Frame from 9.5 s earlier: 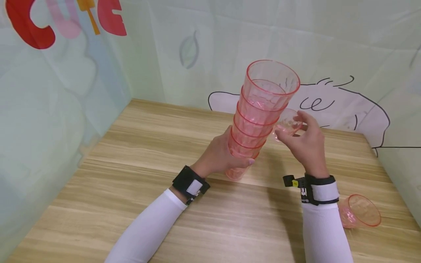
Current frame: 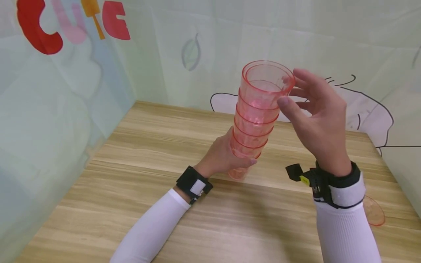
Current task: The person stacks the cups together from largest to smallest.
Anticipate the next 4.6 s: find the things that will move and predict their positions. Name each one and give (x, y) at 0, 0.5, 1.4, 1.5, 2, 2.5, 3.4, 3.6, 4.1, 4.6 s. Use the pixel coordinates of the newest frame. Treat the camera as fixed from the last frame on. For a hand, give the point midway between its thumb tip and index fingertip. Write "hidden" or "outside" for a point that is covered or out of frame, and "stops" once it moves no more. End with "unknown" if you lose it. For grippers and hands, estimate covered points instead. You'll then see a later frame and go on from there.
right hand: (276, 86) (276, 92) (277, 110) (277, 111) (278, 119) (281, 126) (287, 136) (287, 137) (292, 143) (296, 146)

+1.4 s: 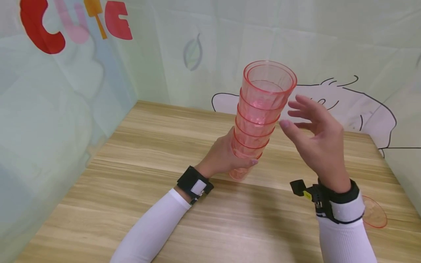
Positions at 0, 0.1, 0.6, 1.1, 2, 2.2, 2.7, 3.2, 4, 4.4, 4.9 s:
right hand: (279, 110) (279, 111) (280, 119) (283, 126) (289, 136) (289, 138) (294, 144) (298, 147) (310, 156) (312, 161) (314, 168)

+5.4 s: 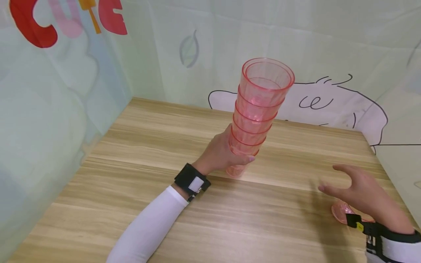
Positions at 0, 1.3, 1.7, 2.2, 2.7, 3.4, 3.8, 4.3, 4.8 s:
small clear pink plastic cup: (350, 210) (350, 210) (348, 205) (344, 203) (335, 186) (332, 173) (330, 167) (328, 163) (322, 156)
right hand: (317, 176) (329, 187) (328, 193) (326, 190) (320, 175) (317, 164) (322, 156) (323, 151) (318, 143)

